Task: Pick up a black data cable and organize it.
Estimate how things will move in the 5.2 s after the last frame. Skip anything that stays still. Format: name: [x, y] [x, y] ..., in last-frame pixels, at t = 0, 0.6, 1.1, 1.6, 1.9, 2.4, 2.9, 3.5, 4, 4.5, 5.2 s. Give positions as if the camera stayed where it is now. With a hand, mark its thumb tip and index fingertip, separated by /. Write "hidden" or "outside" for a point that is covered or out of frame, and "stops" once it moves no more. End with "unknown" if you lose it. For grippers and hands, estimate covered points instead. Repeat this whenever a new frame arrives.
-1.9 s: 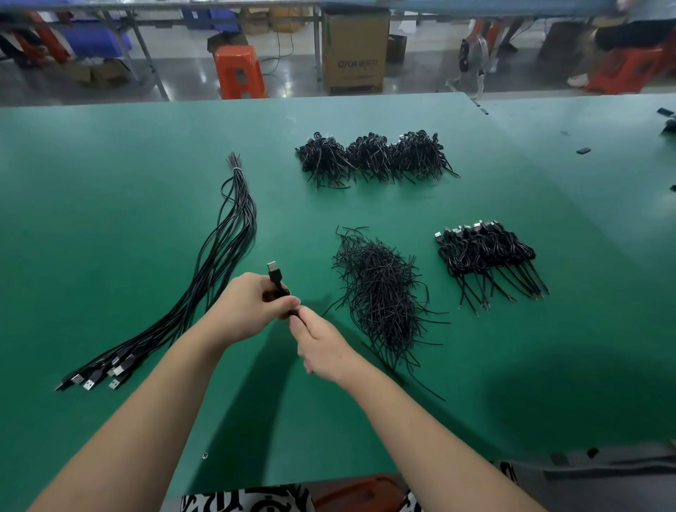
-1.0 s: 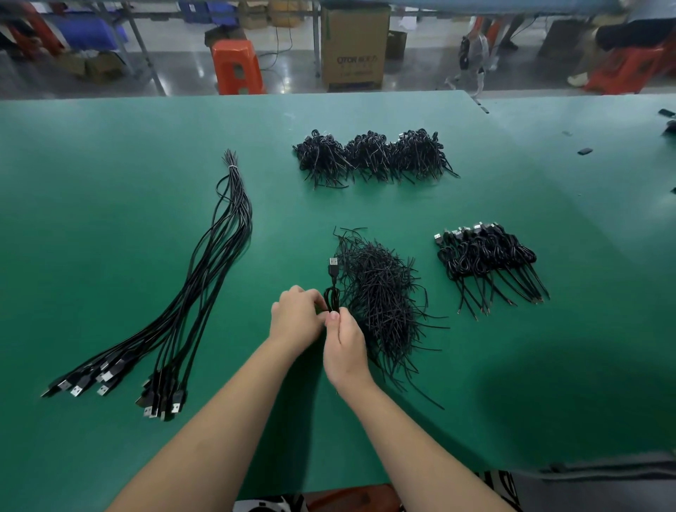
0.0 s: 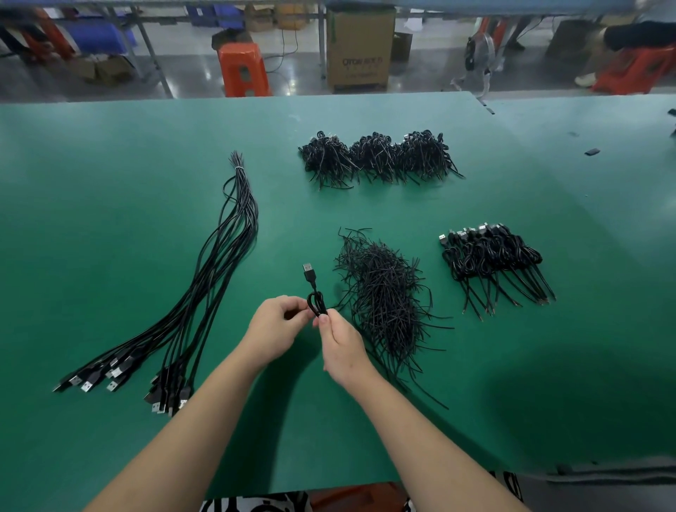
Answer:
black USB data cable: [318, 305] [320, 305] [314, 324] [301, 331] [300, 333] [307, 332] [307, 334] [314, 324] [317, 324] [311, 302] [322, 316]
black twist tie: [311, 309] [319, 312] [316, 307] [309, 321] [306, 325] hidden hidden hidden hidden [297, 300] [296, 296]
left hand: [313, 310]/[316, 319] [310, 323]/[313, 325] [292, 320]/[308, 323] [304, 318]/[306, 325] [303, 324]/[298, 318] [305, 321]/[303, 328] [297, 326]/[299, 331] [300, 317]/[300, 315] [302, 316]/[298, 321] [299, 310]/[297, 318] [303, 307]/[304, 308]
right hand: [322, 315]/[315, 329] [326, 313]/[322, 326] [316, 318]/[306, 329] [308, 330]/[315, 343] [309, 335]/[312, 342] [308, 333]/[313, 341] [309, 341]/[312, 347] [314, 313]/[301, 323] [309, 317]/[301, 323] [306, 316]/[299, 301] [311, 293]/[315, 288]

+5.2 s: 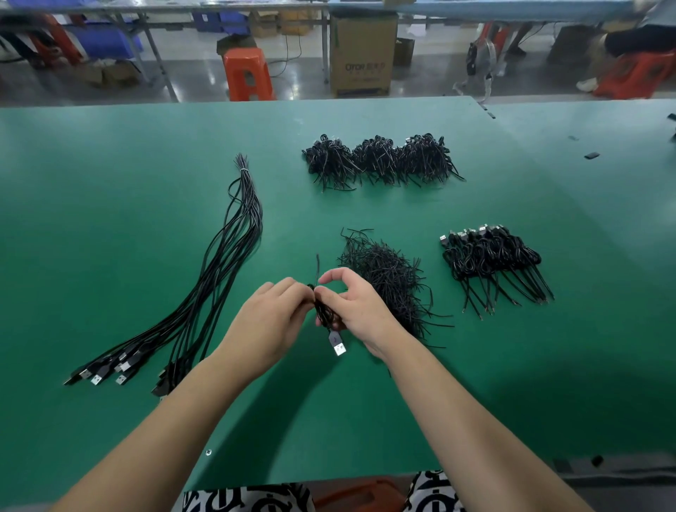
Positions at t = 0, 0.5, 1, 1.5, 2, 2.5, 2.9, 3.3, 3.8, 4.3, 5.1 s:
black USB data cable: [324, 311] [308, 302] [315, 295] [310, 287] [314, 298] [313, 292] [316, 295] [323, 306] [322, 301] [326, 304] [436, 243]
black twist tie: [299, 292] [299, 290] [308, 288] [301, 281] hidden hidden hidden hidden [320, 295] [325, 301] hidden
left hand: [306, 302]/[308, 304] [297, 295]/[301, 301] [299, 289]/[301, 291] [296, 285]/[298, 291] [299, 294]/[302, 296] [301, 289]/[303, 296] [303, 287]/[303, 291] [301, 297]/[310, 297] [316, 291]/[323, 272] [320, 299]/[321, 273] [286, 287]/[274, 273]
right hand: [315, 289]/[318, 285] [318, 304]/[304, 283] [313, 288]/[312, 304] [317, 301]/[310, 279] [315, 287]/[312, 309] [322, 301]/[311, 272] [321, 288]/[330, 312] [320, 285]/[320, 321] [322, 289]/[321, 318] [323, 298]/[311, 308] [424, 240]/[435, 248]

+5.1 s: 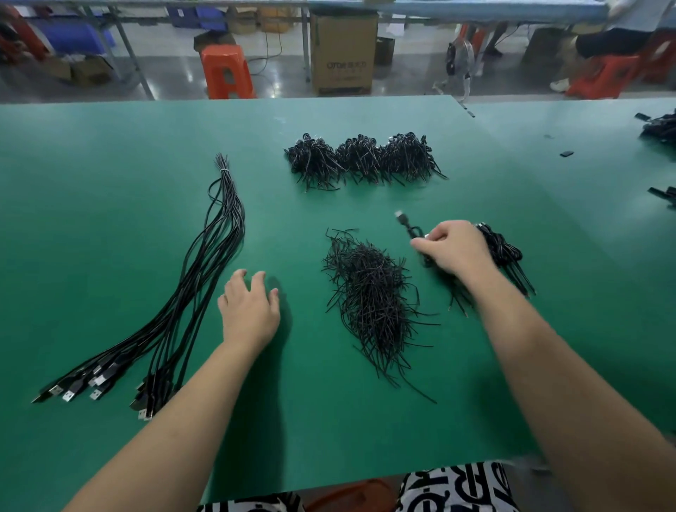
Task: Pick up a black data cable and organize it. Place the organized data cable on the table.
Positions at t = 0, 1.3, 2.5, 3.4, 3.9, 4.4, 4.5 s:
black USB data cable: [421, 242] [440, 257] [440, 257] [440, 257] hidden hidden hidden
black USB data cable: hidden hidden hidden [262, 281] [254, 250] [262, 259] [273, 261]
left hand: [272, 290]/[259, 276] [275, 300]/[265, 288] [185, 311]/[185, 310] [259, 272]/[260, 265] [252, 312]/[243, 333] [270, 265]/[271, 239] [273, 265]/[277, 255]
right hand: [410, 240]/[421, 247] [365, 229]/[359, 223] [299, 313]/[295, 307] [275, 309]/[270, 310] [289, 278]/[290, 262] [285, 264]/[272, 269] [294, 247]/[278, 262]

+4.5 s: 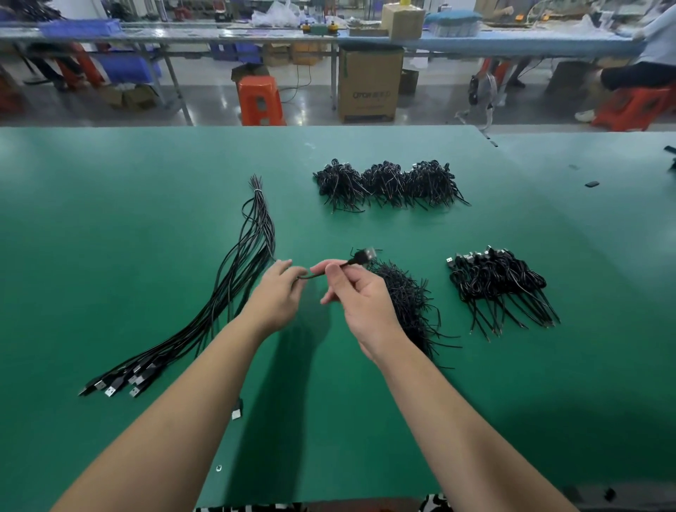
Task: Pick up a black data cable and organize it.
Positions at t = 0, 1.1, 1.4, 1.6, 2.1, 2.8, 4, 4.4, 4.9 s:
black USB data cable: [304, 277] [302, 432] [305, 433] [305, 433] [296, 429] [298, 308] [276, 282] [292, 328] [299, 294]
left hand: [302, 280]/[306, 271] [320, 246]/[342, 257] [329, 259]/[353, 271] [326, 266]/[352, 277] [307, 259]/[330, 290] [286, 269]/[314, 274] [260, 251]/[285, 251] [317, 308]/[324, 327] [293, 265]/[313, 271]
right hand: [327, 264]/[312, 277] [331, 268]/[322, 286] [324, 283]/[315, 300] [322, 283]/[319, 310] [319, 308]/[332, 323] [309, 327]/[315, 344] [312, 329]/[317, 347] [335, 300]/[335, 315] [318, 324]/[318, 346]

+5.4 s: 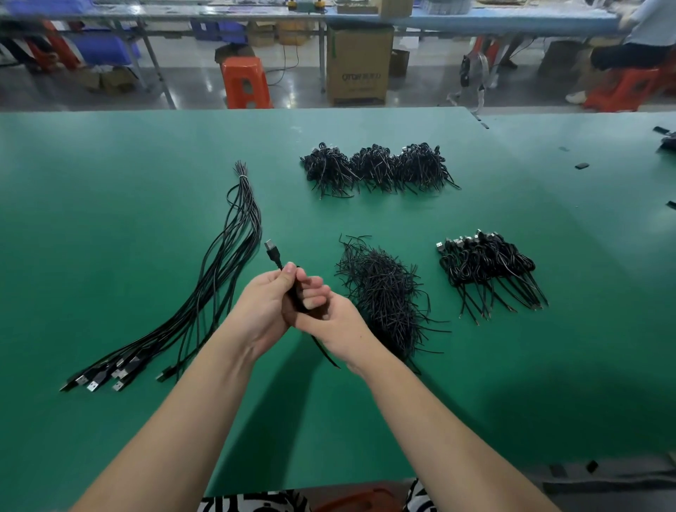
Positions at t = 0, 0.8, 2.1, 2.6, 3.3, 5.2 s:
black USB data cable: [297, 298] [298, 317] [299, 304] [292, 301] [288, 311] [263, 302]
left hand: [296, 265]/[305, 280] [311, 293]/[318, 318] [303, 284]/[280, 302] [312, 301]/[300, 310] [299, 304]/[289, 322] [329, 281]/[333, 279]
right hand: [285, 315]/[293, 299] [290, 342]/[306, 328] [304, 317]/[310, 319] [304, 320]/[313, 329] [295, 322]/[283, 341] [294, 332]/[285, 330]

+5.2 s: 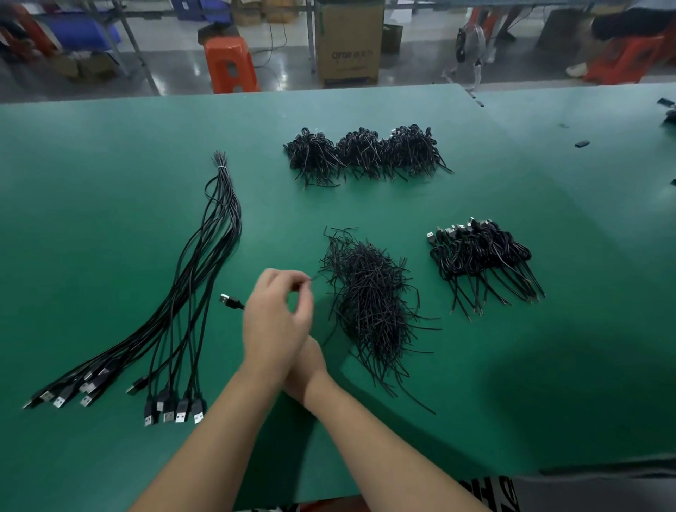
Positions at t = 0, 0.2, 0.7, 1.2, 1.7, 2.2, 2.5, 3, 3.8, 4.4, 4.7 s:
black USB data cable: [239, 305] [271, 316] [265, 318] [265, 322] [267, 335] [263, 337] [263, 336] [267, 338] [254, 312] [278, 308] [275, 298]
black twist tie: [315, 278] [228, 281] [280, 317] [280, 319] [276, 317] [273, 324] [272, 327] hidden hidden hidden [260, 289]
left hand: [305, 283]/[309, 281] [218, 295]/[224, 292] [265, 327]/[272, 326] [258, 347]/[253, 350] [258, 321]/[266, 327] [268, 322]/[271, 328] [267, 310]/[259, 328] [260, 328]/[265, 332] [239, 308]/[240, 313] [261, 299]/[261, 302] [256, 294]/[255, 300]
right hand: [273, 336]/[265, 334] [279, 322]/[282, 347] [274, 324]/[267, 332] [278, 323]/[280, 346] [275, 326]/[267, 343] [271, 334]/[279, 355] [271, 336]/[279, 356] [267, 341]/[272, 353] [311, 285]/[284, 294] [274, 288]/[271, 303] [271, 309]/[260, 293]

